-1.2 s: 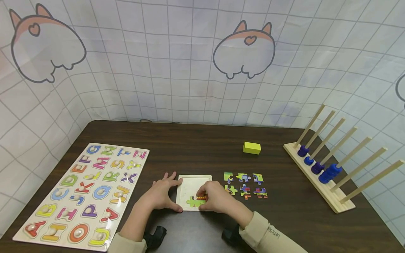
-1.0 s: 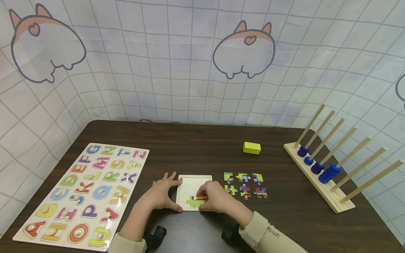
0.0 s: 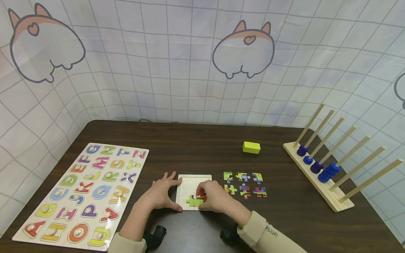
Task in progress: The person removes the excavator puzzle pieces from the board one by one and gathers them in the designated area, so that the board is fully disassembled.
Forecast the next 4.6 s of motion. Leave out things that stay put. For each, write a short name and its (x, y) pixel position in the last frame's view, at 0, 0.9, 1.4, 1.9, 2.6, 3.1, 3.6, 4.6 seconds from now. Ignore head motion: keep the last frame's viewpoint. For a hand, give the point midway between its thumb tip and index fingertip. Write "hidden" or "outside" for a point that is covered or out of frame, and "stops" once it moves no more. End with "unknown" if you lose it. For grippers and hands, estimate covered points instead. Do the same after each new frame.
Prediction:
green jigsaw edge piece with side tabs: (194, 201) (194, 201) (195, 201) (201, 201) (228, 201) (242, 204) (247, 208) (246, 208)
right hand: (197, 200) (198, 200) (197, 200) (204, 200) (230, 199) (244, 203) (248, 206) (243, 203)

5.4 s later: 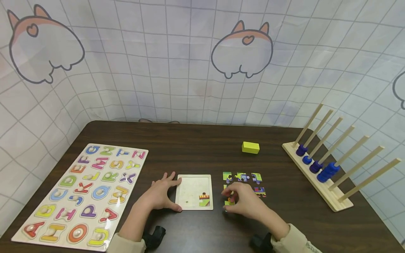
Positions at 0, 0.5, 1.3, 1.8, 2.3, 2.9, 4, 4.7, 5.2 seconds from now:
green and orange jigsaw corner piece: (204, 200) (204, 200) (204, 200) (204, 201) (204, 200) (204, 200) (229, 198) (254, 202) (263, 207)
right hand: (221, 199) (209, 197) (202, 198) (203, 199) (203, 198) (203, 198) (226, 195) (251, 199) (260, 203)

